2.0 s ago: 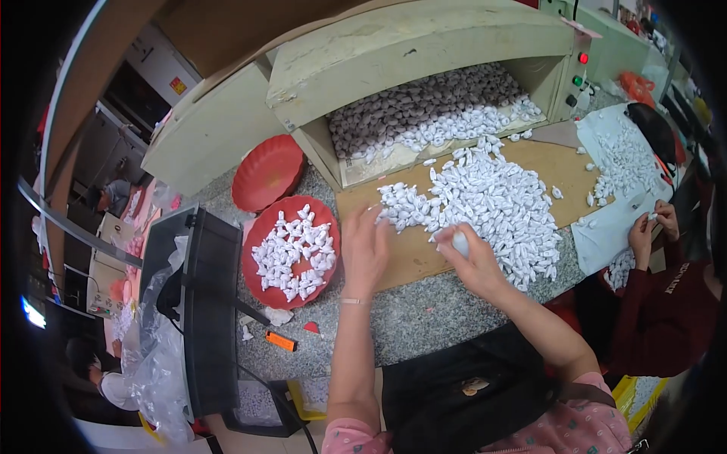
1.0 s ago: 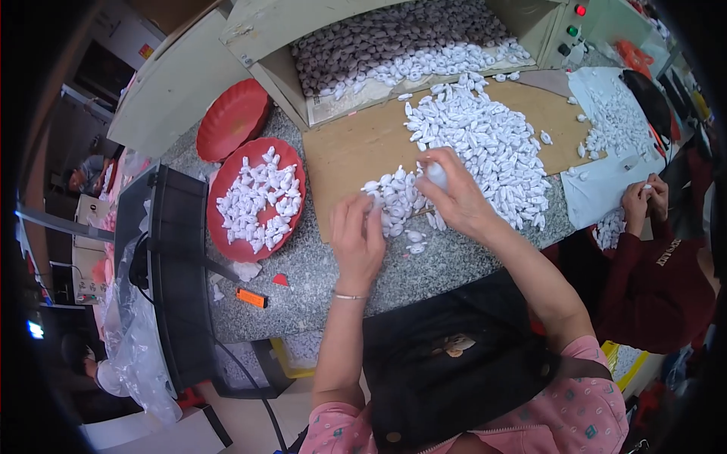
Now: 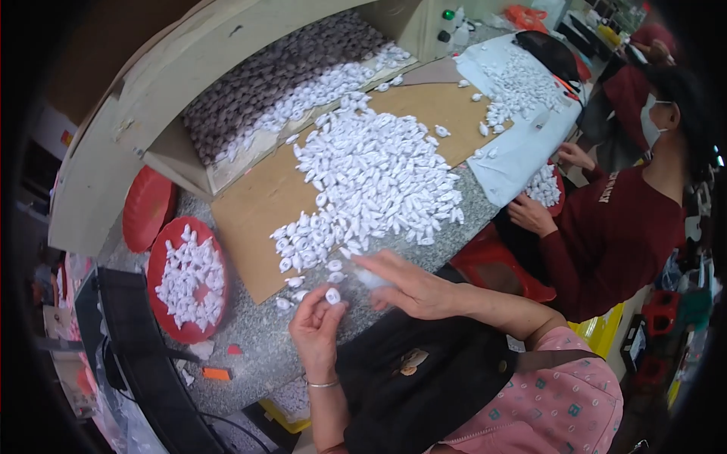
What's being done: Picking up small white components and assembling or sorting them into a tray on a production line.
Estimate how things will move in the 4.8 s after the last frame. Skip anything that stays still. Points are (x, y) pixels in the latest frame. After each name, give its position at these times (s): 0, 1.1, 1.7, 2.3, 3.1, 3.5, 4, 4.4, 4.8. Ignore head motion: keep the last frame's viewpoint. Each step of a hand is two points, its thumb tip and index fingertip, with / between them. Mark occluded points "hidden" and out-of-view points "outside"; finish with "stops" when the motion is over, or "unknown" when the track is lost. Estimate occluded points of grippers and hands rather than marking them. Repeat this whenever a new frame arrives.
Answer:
small translucent glue bottle: (370, 278) (412, 286) (409, 286) (409, 287) (403, 258) (378, 260) (383, 266) (388, 265) (412, 289)
rounded white plastic part with socket: (333, 296) (357, 293) (360, 291) (357, 291) (330, 297) (319, 305) (326, 303) (336, 297) (354, 293)
slim white plastic part: hidden hidden hidden hidden hidden hidden hidden (372, 257) (378, 292)
left hand: (340, 307)/(325, 286) (364, 303)/(349, 286) (366, 302)/(352, 285) (362, 300)/(349, 285) (338, 305)/(321, 290) (327, 314)/(306, 300) (334, 310)/(319, 299) (344, 306)/(327, 293) (360, 301)/(347, 289)
right hand: (379, 288)/(355, 260) (411, 298)/(409, 275) (408, 298)/(407, 276) (408, 298)/(406, 279) (388, 264)/(385, 256) (386, 251)/(370, 245) (389, 254)/(374, 252) (393, 254)/(377, 249) (389, 292)/(386, 286)

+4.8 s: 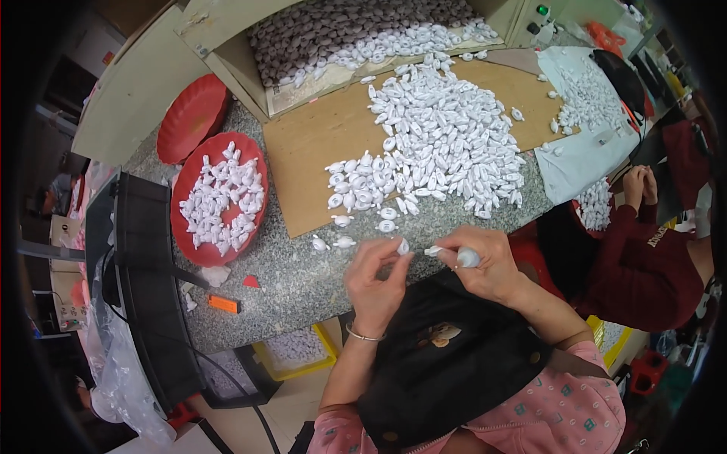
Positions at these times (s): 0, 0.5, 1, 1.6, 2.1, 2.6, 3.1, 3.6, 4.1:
small translucent glue bottle: (467, 258) (462, 260) (460, 282) (449, 237) (425, 271) (465, 248) (461, 254) stops
rounded white plastic part with socket: (403, 246) (422, 257) (414, 273) hidden hidden hidden hidden hidden hidden
slim white plastic part: (433, 251) (430, 253) (425, 275) hidden hidden hidden hidden hidden hidden
rounded white plastic part with socket: (319, 243) (319, 243) (319, 243) (319, 243) (349, 253) (393, 249) stops
left hand: (406, 257)/(398, 241) (416, 261)/(414, 248) (416, 282)/(414, 270) (248, 248)/(242, 233) (355, 257)/(355, 241) (397, 263)/(389, 238) (401, 261)/(390, 240) stops
right hand: (443, 254)/(443, 247) (437, 259)/(438, 251) (430, 278)/(432, 272) (438, 248)/(442, 226) (420, 281)/(406, 261) (455, 264)/(465, 239) (456, 266)/(461, 242) stops

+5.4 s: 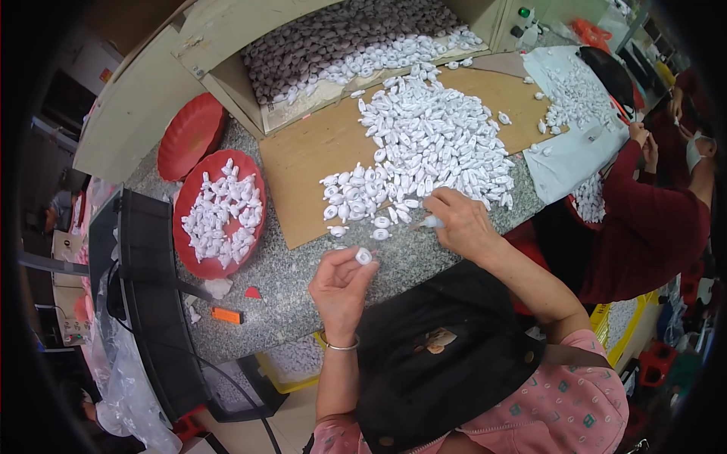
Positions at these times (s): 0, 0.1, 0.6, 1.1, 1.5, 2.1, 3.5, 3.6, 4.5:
small translucent glue bottle: (431, 221) (426, 217) (434, 225) (427, 231) (422, 238) (428, 247) (450, 259) (459, 262) (455, 287)
rounded white plastic part with socket: (363, 257) (366, 256) (360, 260) (359, 259) (355, 258) (364, 254) (418, 257) (419, 265) hidden
slim white plastic part: hidden hidden hidden hidden hidden hidden (424, 256) (427, 261) (422, 281)
left hand: (371, 267)/(355, 251) (374, 266)/(358, 251) (368, 269)/(351, 254) (365, 269)/(349, 255) (358, 268)/(343, 253) (366, 263)/(351, 248) (407, 267)/(409, 254) (410, 270)/(412, 257) unknown
right hand: (439, 220)/(429, 207) (438, 217)/(427, 205) (442, 219)/(436, 214) (437, 226)/(429, 217) (438, 233)/(436, 223) (438, 240)/(436, 233) (426, 263)/(431, 257) (429, 265)/(433, 259) (427, 283)/(429, 280)

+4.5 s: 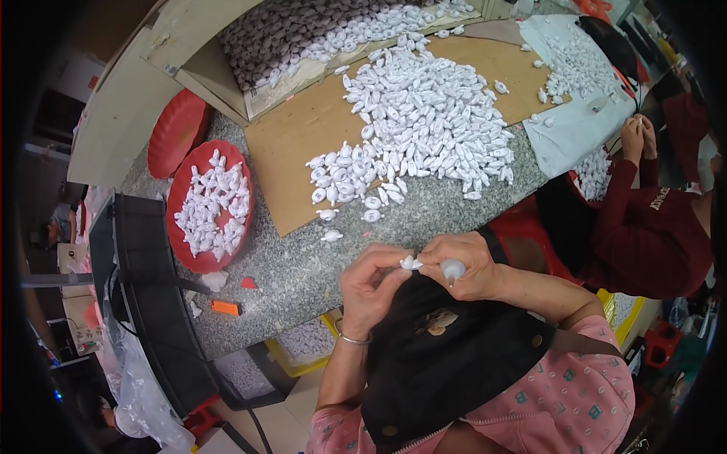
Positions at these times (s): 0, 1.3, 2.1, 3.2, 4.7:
small translucent glue bottle: (452, 270) (459, 243) (451, 244) (444, 212) (455, 232)
rounded white plastic part with socket: hidden (412, 222) (406, 237) (364, 228) hidden
slim white plastic part: (417, 264) (425, 228) (414, 239) (366, 239) hidden
rounded white plastic part with socket: (332, 236) (332, 236) (332, 236) (332, 236) (383, 235)
right hand: (423, 267)/(424, 264) (429, 236)/(431, 223) (423, 244)/(424, 241) (432, 220)/(428, 209) (450, 246)/(454, 219)

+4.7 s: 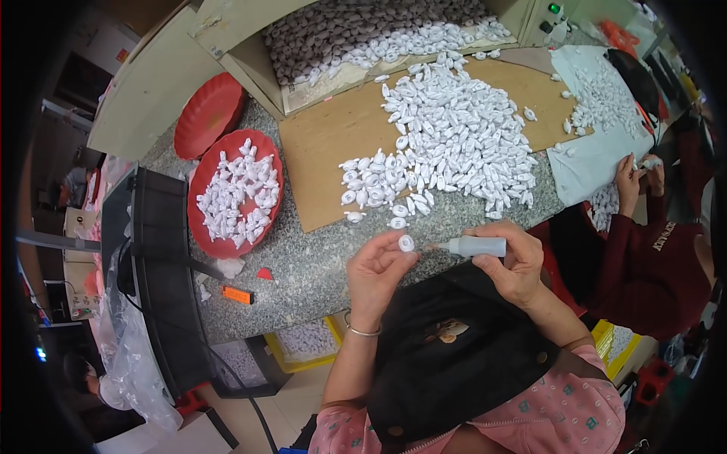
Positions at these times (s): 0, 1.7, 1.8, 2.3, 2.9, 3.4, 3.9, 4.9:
small translucent glue bottle: (477, 246) (464, 251) (465, 252) (466, 249) (439, 223) (451, 237) (470, 250) (463, 268)
rounded white plastic part with socket: (407, 243) (409, 246) (409, 245) (406, 244) (375, 249) (379, 247) (410, 248) (424, 256)
left hand: (411, 257)/(402, 232) (412, 259)/(406, 237) (411, 258)/(405, 237) (407, 257)/(400, 236) (380, 261)/(367, 242) (384, 258)/(371, 239) (412, 258)/(402, 239) (417, 264)/(418, 249)
right hand: (471, 260)/(478, 234) (460, 263)/(464, 241) (460, 263)/(464, 242) (460, 262)/(465, 241) (436, 221)/(436, 215) (457, 225)/(446, 211) (444, 251)/(442, 241) (440, 262)/(437, 255)

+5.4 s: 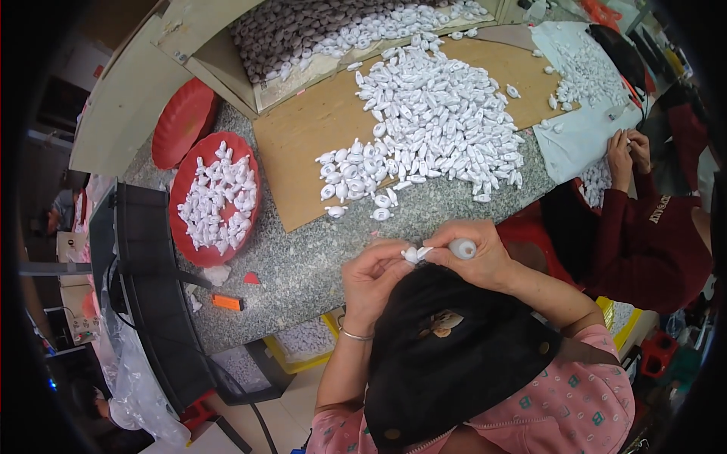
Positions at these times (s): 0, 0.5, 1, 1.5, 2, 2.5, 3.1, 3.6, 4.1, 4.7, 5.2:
small translucent glue bottle: (462, 249) (457, 265) (456, 268) (433, 270) (469, 252) (516, 247) (554, 245) (559, 243) (558, 245) (490, 232) (451, 222)
rounded white plastic part with socket: (410, 254) (411, 260) (410, 263) (391, 241) (433, 212) (481, 200) (538, 203) (543, 202) (535, 206) (436, 240) hidden
slim white plastic part: (424, 252) (423, 259) (421, 263) (401, 248) (445, 222) (492, 213) (543, 214) (547, 213) (543, 216) (447, 246) hidden
left hand: (409, 265)/(407, 249) (411, 269)/(411, 256) (408, 271)/(409, 259) (385, 249)/(392, 229) (422, 214)/(431, 198) (473, 197)/(481, 188) (533, 197)/(539, 193) (538, 198)/(544, 194) (529, 207)/(535, 197) (426, 249)/(429, 227) (251, 255)/(235, 244)
right hand: (430, 255)/(430, 249) (426, 266)/(430, 258) (424, 267)/(429, 262) (407, 257)/(411, 250) (443, 233)/(455, 228) (493, 231)/(508, 220) (535, 227)/(553, 214) (540, 225)/(558, 215) (543, 223)/(553, 219) (467, 247)/(468, 224) (445, 234)/(433, 210)

